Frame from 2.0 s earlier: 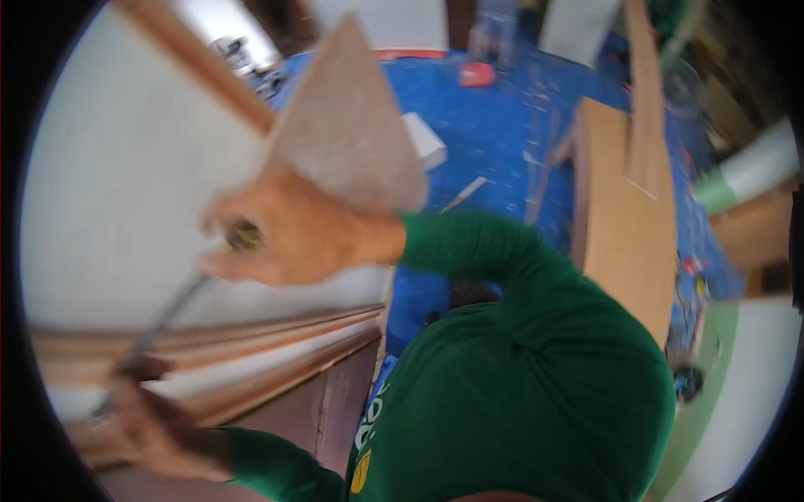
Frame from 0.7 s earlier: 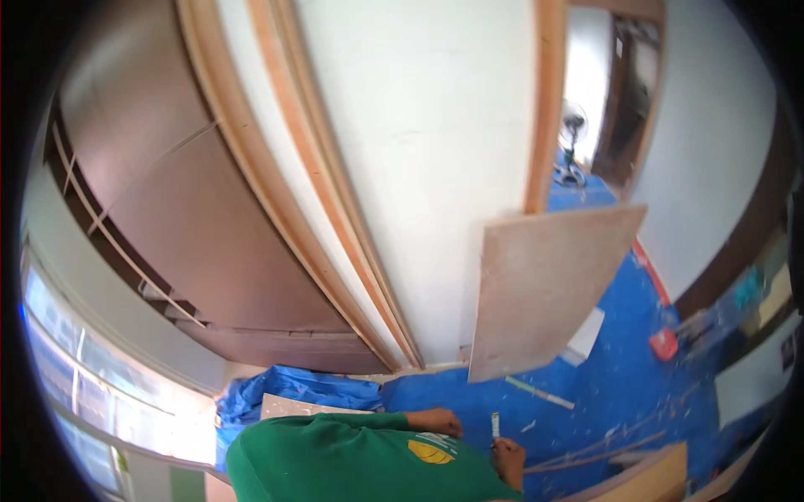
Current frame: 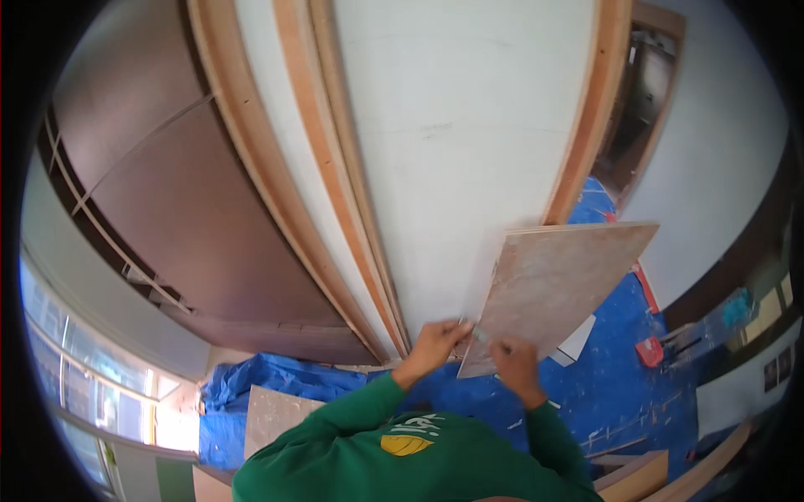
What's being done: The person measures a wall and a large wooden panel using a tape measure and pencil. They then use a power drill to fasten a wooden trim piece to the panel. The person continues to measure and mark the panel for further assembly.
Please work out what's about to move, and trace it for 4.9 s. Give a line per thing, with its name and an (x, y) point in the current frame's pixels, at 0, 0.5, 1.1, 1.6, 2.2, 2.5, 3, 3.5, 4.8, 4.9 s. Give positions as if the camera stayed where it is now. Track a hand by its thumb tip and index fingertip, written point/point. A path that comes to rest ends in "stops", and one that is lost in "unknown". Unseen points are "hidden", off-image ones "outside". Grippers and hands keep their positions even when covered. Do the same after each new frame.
yellow and black tape measure: (500, 346) (667, 176) (654, 125) (645, 120) (643, 119) (645, 120) (638, 111) (648, 124) (523, 469) (533, 471)
left hand: (468, 327)/(471, 329) (355, 84)/(371, 84) (329, 84)/(339, 86) (323, 85)/(334, 89) (326, 85)/(344, 88) (329, 84)/(345, 88) (324, 96)/(339, 98) (342, 88)/(354, 91) (535, 456)/(525, 455) (540, 455)/(532, 449)
right hand: (494, 345)/(495, 345) (657, 165)/(658, 160) (640, 118)/(639, 115) (643, 117)/(642, 120) (642, 117)/(641, 120) (640, 117)/(640, 120) (630, 112)/(628, 112) (639, 113)/(639, 107) (526, 466)/(526, 463) (535, 466)/(535, 466)

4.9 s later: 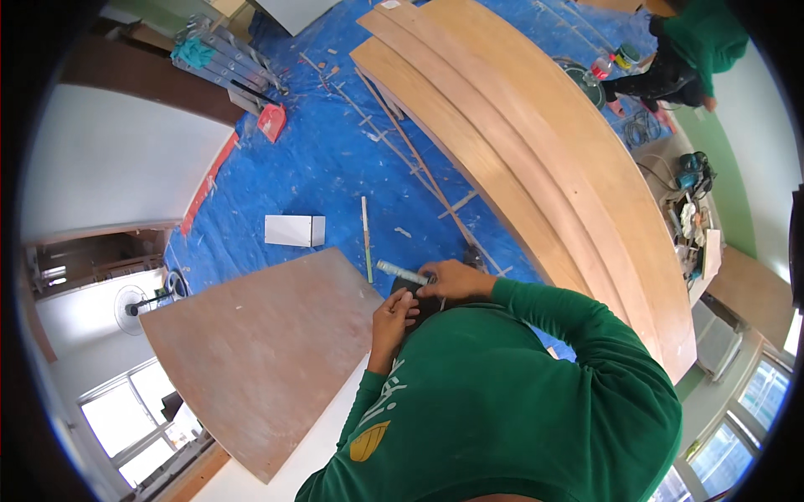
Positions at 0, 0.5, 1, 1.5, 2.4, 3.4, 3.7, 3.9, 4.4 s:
yellow and black tape measure: (428, 280) (422, 210) (467, 176) (379, 99) (289, 62) (304, 52) (314, 55) stops
left hand: (407, 294)/(407, 291) (388, 186)/(398, 194) (463, 183)/(466, 191) (392, 116)/(397, 117) (306, 68)/(304, 78) (320, 63)/(315, 71) (325, 66)/(321, 77) stops
right hand: (421, 294)/(423, 273) (418, 233)/(423, 208) (474, 182)/(466, 187) (397, 109)/(397, 123) (404, 33)/(427, 22) (410, 48)/(433, 29) stops

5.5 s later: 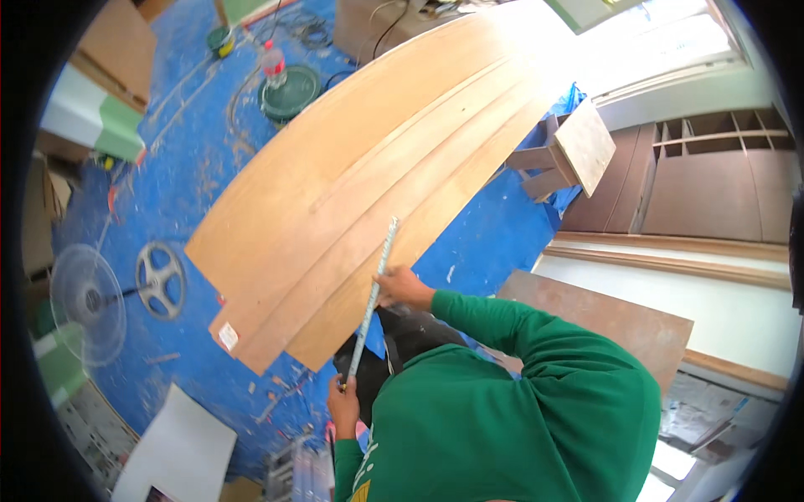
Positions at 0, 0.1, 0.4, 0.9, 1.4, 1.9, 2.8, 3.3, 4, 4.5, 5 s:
yellow and black tape measure: (345, 384) (351, 380) (360, 351) (358, 339) (405, 261) (360, 130) (368, 114) stops
paint-spattered wooden stool: (583, 147) (583, 147) (583, 147) (583, 147) (583, 147) (583, 147) (583, 147) (583, 147) (594, 139) (623, 118) (633, 97)
left hand: (353, 380)/(344, 379) (358, 374)/(345, 369) (368, 351)/(342, 330) (372, 339)/(353, 328) (419, 258)/(389, 258) (366, 135)/(341, 127) (455, 162)/(439, 143) (548, 168)/(537, 157) (565, 118)/(549, 118) (578, 113)/(570, 119) (603, 89)/(595, 92)
right hand: (373, 279)/(376, 289) (382, 279)/(384, 291) (364, 350)/(379, 353) (472, 338)/(479, 341) (523, 286)/(524, 290) (542, 289)/(540, 291) (563, 235)/(563, 245) (586, 210)/(582, 218) (593, 179)/(589, 191) (621, 178)/(616, 186) (636, 143)/(632, 150)

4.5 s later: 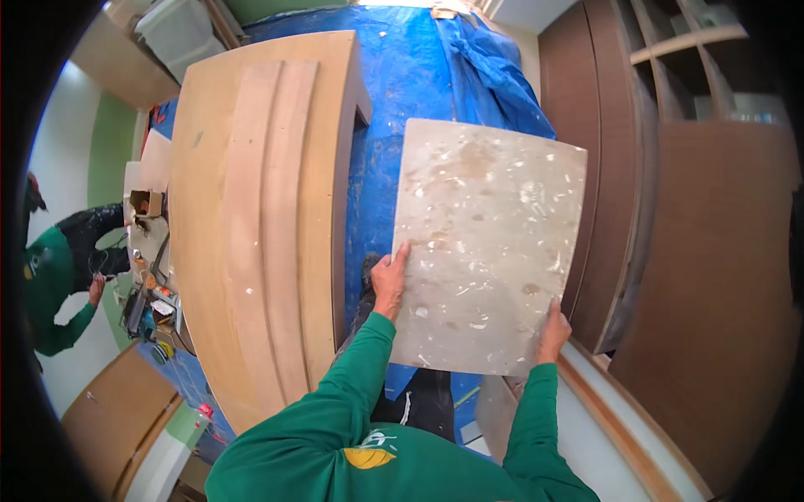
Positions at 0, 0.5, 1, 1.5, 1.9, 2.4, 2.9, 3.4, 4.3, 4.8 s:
paint-spattered wooden stool: (484, 246) (502, 96) (488, 60) (478, 50) (465, 31) stops
teal corded power drill: (47, 240) (47, 240) (47, 240) (47, 240) (47, 240) (47, 240) (47, 240) (47, 240) (72, 297) (171, 296)
left hand: (404, 245)/(401, 264) (430, 84)/(426, 101) (446, 62)/(442, 80) (407, 144)/(399, 152) (302, 292)/(301, 295) (355, 348)/(362, 356) (420, 313)/(429, 311) (388, 335)/(399, 333) (535, 313)/(538, 297) (584, 263)/(587, 258)
right hand: (555, 300)/(546, 320) (590, 137)/(587, 147) (548, 91)/(555, 101) (545, 135)/(553, 119) (507, 245)/(514, 237) (324, 143)/(332, 132) (186, 224)/(195, 214) (68, 288)/(84, 293) (76, 342)/(84, 338) (160, 312)/(161, 310)

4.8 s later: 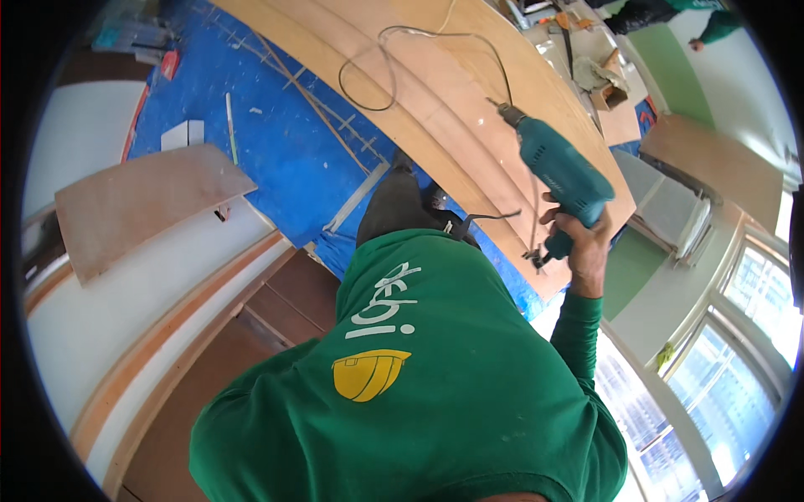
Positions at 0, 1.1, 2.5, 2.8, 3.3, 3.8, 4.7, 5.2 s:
teal corded power drill: (562, 169) (536, 284) (524, 268) (518, 255) (524, 261) stops
left hand: (357, 354)/(353, 354) (526, 251)/(515, 251) (510, 192)/(529, 163) (510, 192)/(529, 163) (552, 222)/(533, 197) (566, 237)/(554, 245) stops
right hand: (565, 219)/(567, 187) (554, 296)/(560, 291) (553, 264)/(556, 263) (549, 259)/(567, 250) (548, 253)/(568, 248) (547, 252)/(556, 258) stops

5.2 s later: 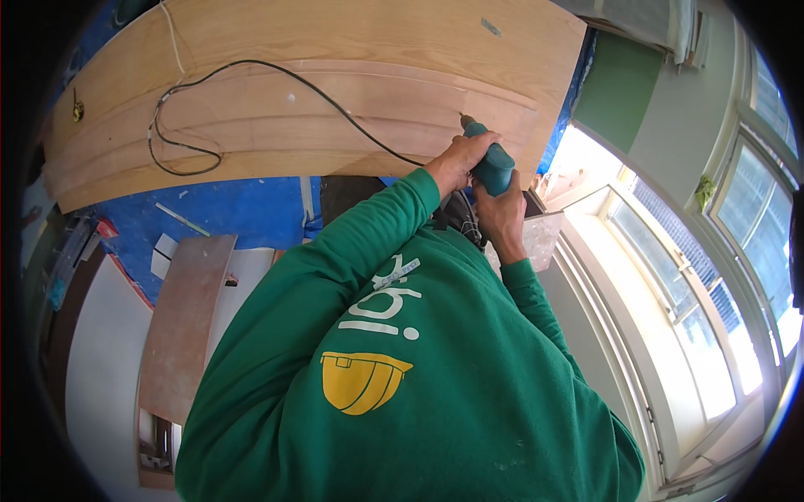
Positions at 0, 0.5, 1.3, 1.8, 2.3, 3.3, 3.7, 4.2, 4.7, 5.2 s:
teal corded power drill: (489, 156) (491, 160) (490, 169) (513, 186) (500, 185) (513, 202) (335, 186) (197, 236) (132, 219) (109, 167)
left hand: (499, 136)/(495, 147) (502, 139)/(496, 150) (456, 109)/(459, 118) (433, 46)/(426, 52) (187, 125)/(148, 158) (282, 49)/(291, 51) outside (167, 495)/(168, 501) (161, 275)/(160, 261) (123, 209)/(116, 194)
right hand: (478, 178)/(499, 173) (481, 181)/(501, 180) (484, 199)/(504, 187) (505, 218)/(518, 206) (497, 218)/(516, 199) (503, 244)/(516, 226) (359, 226)/(372, 193) (214, 264)/(221, 241) (141, 245)/(146, 219) (110, 188)/(119, 160)

